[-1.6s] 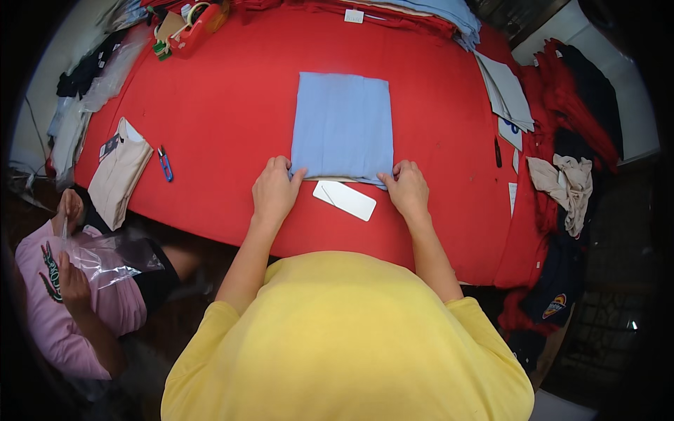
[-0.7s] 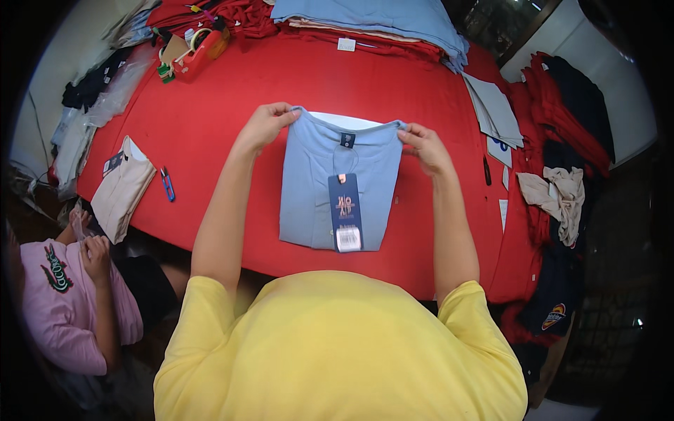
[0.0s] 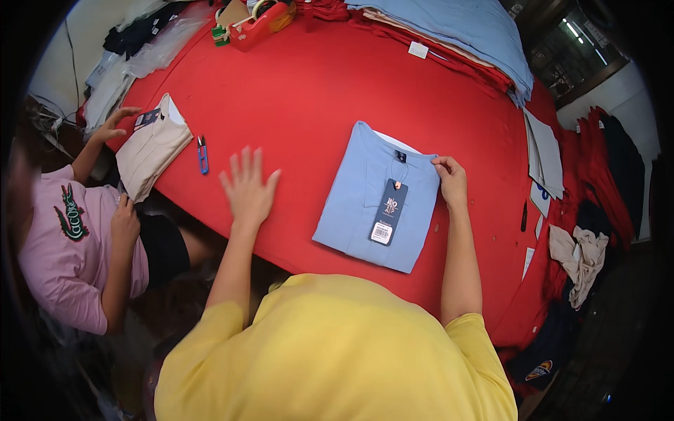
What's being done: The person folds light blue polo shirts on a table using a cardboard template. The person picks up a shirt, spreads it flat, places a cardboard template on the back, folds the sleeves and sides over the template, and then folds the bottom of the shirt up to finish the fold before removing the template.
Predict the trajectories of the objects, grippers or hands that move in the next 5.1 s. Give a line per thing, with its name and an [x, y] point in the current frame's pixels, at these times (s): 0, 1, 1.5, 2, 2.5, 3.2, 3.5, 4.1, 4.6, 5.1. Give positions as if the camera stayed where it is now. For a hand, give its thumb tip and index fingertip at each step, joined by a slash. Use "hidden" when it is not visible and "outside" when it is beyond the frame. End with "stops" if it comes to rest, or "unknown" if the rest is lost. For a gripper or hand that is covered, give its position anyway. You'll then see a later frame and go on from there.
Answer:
light blue shirt with hang tags: [379, 198] [369, 179] [263, 97] [259, 93] stops
light blue shirt with hang tags: [458, 28] [458, 28] [458, 28] outside [406, 189] [387, 247] [365, 296] [561, 363] [433, 185] [409, 188]
left hand: [275, 174]/[254, 151] [344, 119]/[351, 108] [237, 66]/[242, 62] [391, 174]/[390, 150] [383, 118]/[375, 105] [407, 184]/[397, 166] [320, 236]/[314, 232] unknown
right hand: [437, 164]/[434, 162] [426, 149]/[421, 146] [309, 74]/[303, 71] [467, 38]/[471, 38] [426, 162]/[432, 146] [420, 170]/[428, 152] [432, 253]/[428, 243] [613, 250]/[621, 241] [529, 173]/[529, 168] [524, 223]/[529, 208]

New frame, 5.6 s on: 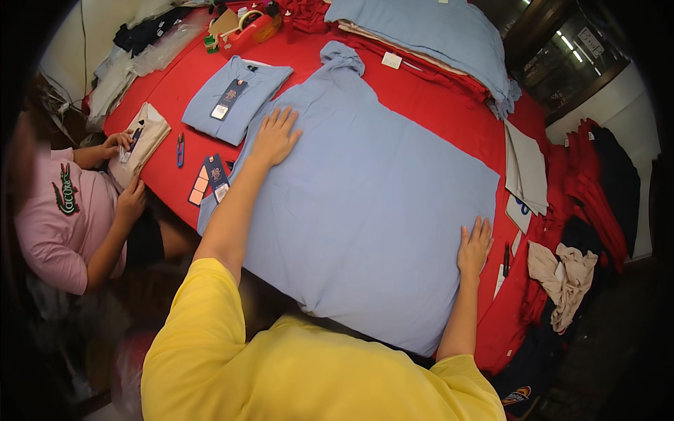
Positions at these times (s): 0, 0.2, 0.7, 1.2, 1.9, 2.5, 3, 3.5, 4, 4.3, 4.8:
light blue shirt with hang tags: [358, 205] [363, 205] [360, 202] [362, 202] [359, 224] [360, 223] [372, 215] [374, 205] [379, 200] [357, 204] [369, 195]
cardboard template sheet: [529, 166] [529, 166] [529, 166] [529, 166] [529, 166] [529, 166] [529, 166] [529, 166] [533, 170] [489, 138] [290, 186]
left hand: [298, 133]/[295, 113] [300, 129]/[297, 111] [315, 113]/[313, 97] [284, 130]/[279, 112] [207, 220]/[196, 217] [218, 221]/[212, 203] [261, 175]/[265, 160] [270, 133]/[269, 115] [284, 130]/[281, 114] [269, 149]/[270, 139] [224, 200]/[220, 187]
right hand: [465, 230]/[481, 219] [471, 231]/[486, 220] [471, 181]/[487, 173] [457, 222]/[472, 211] [433, 343]/[453, 340] [462, 337]/[476, 333] [469, 269]/[482, 260] [487, 190]/[497, 184] [521, 177]/[522, 178] [507, 154]/[504, 142] [321, 153]/[318, 142]

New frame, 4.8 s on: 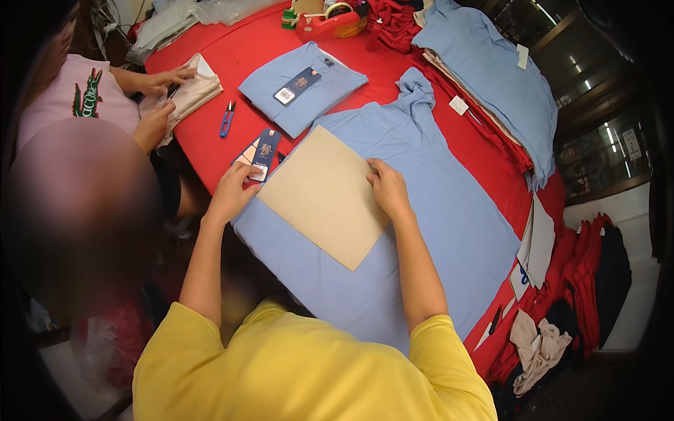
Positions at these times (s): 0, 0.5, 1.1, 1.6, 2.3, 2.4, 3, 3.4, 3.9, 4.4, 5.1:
light blue shirt with hang tags: [405, 232] [388, 235] [379, 233] [380, 231] [380, 231] [380, 231] [390, 232] [385, 233] [379, 252] [387, 267] [390, 277]
cardboard template sheet: [329, 196] [326, 194] [322, 199] [319, 200] [321, 199] [320, 199] [324, 197] [321, 198] [274, 178] [282, 164] [294, 154]
left hand: [257, 188]/[257, 173] [245, 186]/[246, 179] [241, 175]/[242, 170] [324, 216]/[323, 191] [326, 208]/[319, 178] [325, 208]/[319, 177] [328, 209]/[320, 173] [324, 210]/[318, 174] [300, 184]/[307, 155] [297, 183]/[303, 176] [291, 193]/[292, 179]
right hand: [370, 175]/[369, 162] [369, 173]/[368, 158] [366, 177]/[367, 164] [365, 179]/[365, 166] [365, 176]/[363, 164] [363, 176]/[363, 163] [399, 148]/[411, 132] [394, 167]/[399, 156] [314, 188]/[318, 167] [491, 271]/[495, 262] [459, 295]/[478, 293]

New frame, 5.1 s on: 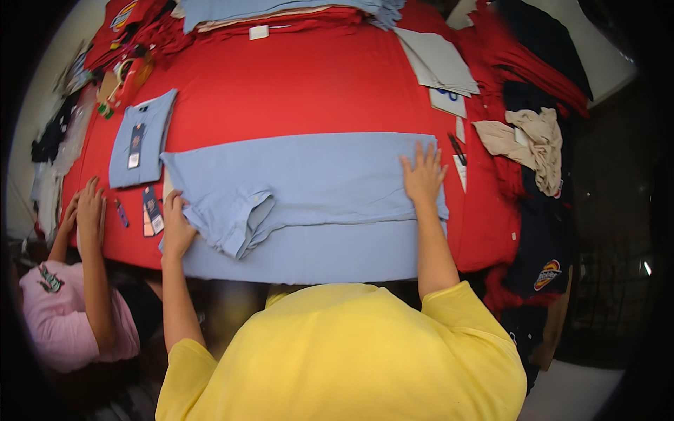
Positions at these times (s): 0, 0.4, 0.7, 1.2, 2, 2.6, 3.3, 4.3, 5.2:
light blue shirt with hang tags: [311, 200] [305, 206] [314, 213] [300, 207] [272, 213] [255, 229] [283, 217] [241, 204] [292, 186]
cardboard template sheet: [168, 189] [162, 195] [165, 196] [163, 192] [151, 198] [146, 211] [150, 211] [147, 216] [165, 175]
left hand: [194, 215]/[185, 205] [196, 218]/[185, 198] [193, 221]/[196, 194] [200, 220]/[197, 194] [201, 220]/[199, 195] [203, 216]/[194, 198] [211, 217]/[194, 194] [172, 172]/[192, 190] [178, 188]/[174, 180]
right hand: [400, 158]/[417, 142] [440, 209]/[437, 198] [451, 217]/[450, 211] [405, 151]/[415, 137] [278, 211]/[271, 184] [269, 234]/[257, 217] [342, 172]/[348, 161] [267, 113]/[227, 128] [444, 144]/[443, 137]

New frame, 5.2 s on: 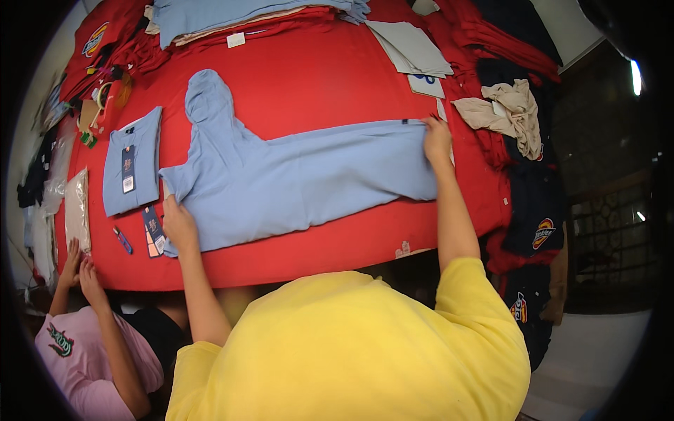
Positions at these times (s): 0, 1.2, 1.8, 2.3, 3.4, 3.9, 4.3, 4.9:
light blue shirt with hang tags: [295, 184] [273, 188] [240, 187] [275, 183] [277, 188] [263, 189] stops
cardboard template sheet: [167, 192] hidden [145, 184] [164, 198] stops
left hand: [177, 204]/[172, 197] [180, 198]/[168, 187] [184, 213]/[176, 183] [181, 222]/[187, 214] [313, 186]/[313, 168] [286, 184]/[285, 177] [295, 204]/[309, 198] [358, 132]/[350, 122]
right hand: [429, 126]/[427, 120] [323, 124]/[319, 105] [256, 72]/[242, 64] [360, 178]/[335, 172] [384, 162]/[388, 149] [337, 201]/[326, 189] [372, 175]/[369, 167] [371, 177]/[375, 171]

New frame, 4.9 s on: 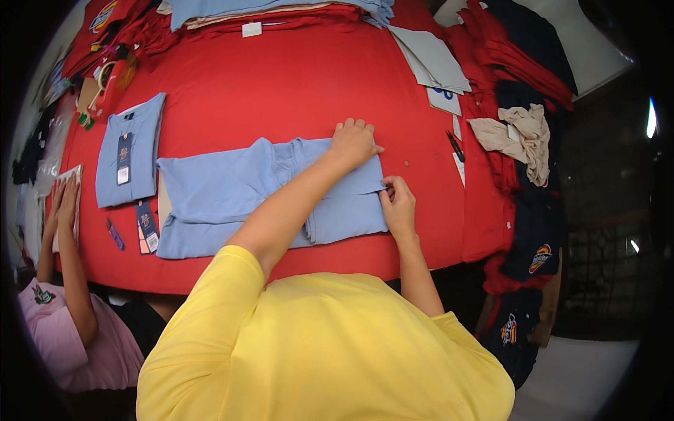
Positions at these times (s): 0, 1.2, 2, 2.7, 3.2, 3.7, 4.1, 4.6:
light blue shirt with hang tags: [269, 195] [269, 195] [216, 201] [248, 194] [280, 179] [298, 168] [299, 164] [303, 162]
left hand: [373, 142]/[365, 130] [326, 193]/[317, 169] [170, 202]/[158, 204] [199, 212]/[183, 208] [244, 219]/[232, 209] [289, 231]/[277, 215] [256, 219]/[247, 208] [252, 195]/[248, 198]
right hand: [381, 191]/[386, 185] [373, 185]/[367, 172] [265, 200]/[271, 183] [315, 186]/[313, 183] [293, 142]/[298, 111] [266, 152]/[263, 122] [292, 186]/[289, 161] [342, 209]/[351, 213]

